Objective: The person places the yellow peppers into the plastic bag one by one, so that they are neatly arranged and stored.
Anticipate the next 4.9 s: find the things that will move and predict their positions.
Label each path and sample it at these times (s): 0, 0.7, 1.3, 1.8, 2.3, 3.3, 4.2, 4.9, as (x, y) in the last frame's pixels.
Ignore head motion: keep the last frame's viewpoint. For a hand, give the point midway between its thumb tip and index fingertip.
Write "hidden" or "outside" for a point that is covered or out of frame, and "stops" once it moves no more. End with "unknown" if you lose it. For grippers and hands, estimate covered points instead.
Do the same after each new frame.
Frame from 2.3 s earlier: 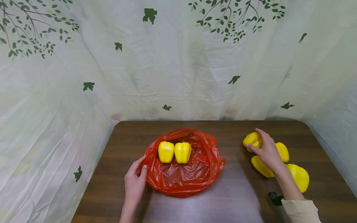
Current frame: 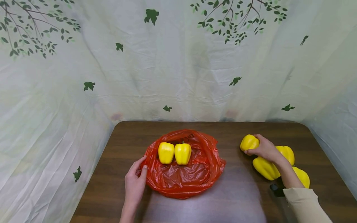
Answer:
yellow bell pepper: (250, 144) (251, 142) (252, 142) (247, 145) (243, 146) (230, 148) (212, 152) (198, 153)
right hand: (243, 144) (245, 143) (246, 142) (242, 144) (238, 147) (225, 149) (207, 153) (192, 153)

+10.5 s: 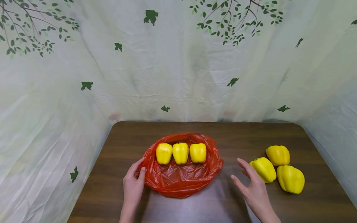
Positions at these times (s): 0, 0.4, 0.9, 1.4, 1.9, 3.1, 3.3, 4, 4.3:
yellow bell pepper: (263, 170) (263, 170) (263, 170) (262, 169) (261, 169) (257, 169) (254, 168) (243, 164) (238, 163)
right hand: (228, 167) (240, 170) (254, 167) (260, 163) (257, 163) (254, 163) (252, 163) (242, 160) (237, 160)

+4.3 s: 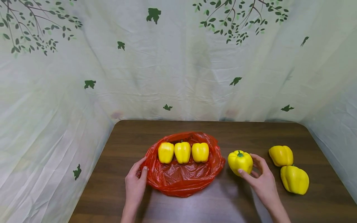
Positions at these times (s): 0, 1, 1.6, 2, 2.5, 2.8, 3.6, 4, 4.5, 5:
yellow bell pepper: (240, 163) (220, 163) (207, 165) (201, 166) (192, 167) (187, 167) (174, 169) (169, 171) (165, 173) (162, 173)
right hand: (239, 160) (219, 162) (206, 164) (200, 165) (191, 165) (186, 166) (172, 167) (167, 168) (163, 167) (161, 167)

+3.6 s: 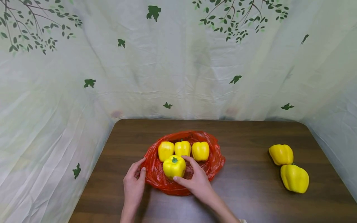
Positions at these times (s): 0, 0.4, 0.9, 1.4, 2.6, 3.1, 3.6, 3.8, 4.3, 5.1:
yellow bell pepper: (174, 168) (169, 170) (165, 171) (162, 172) stops
right hand: (172, 166) (167, 167) (163, 166) (161, 165) (161, 165) (161, 164) (166, 164) (169, 165) (178, 167) (200, 169)

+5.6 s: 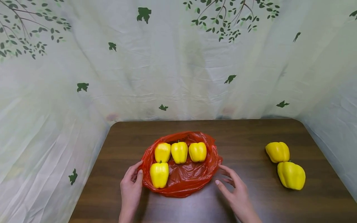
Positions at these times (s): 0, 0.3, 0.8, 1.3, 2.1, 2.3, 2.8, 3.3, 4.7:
yellow bell pepper: (291, 175) (291, 175) (291, 175) (291, 175) (291, 175) (291, 175) (291, 175) (289, 174) (269, 172)
right hand: (211, 172) (219, 173) (234, 175) (249, 173) (273, 172) (280, 171) (289, 169) (290, 169) (268, 168)

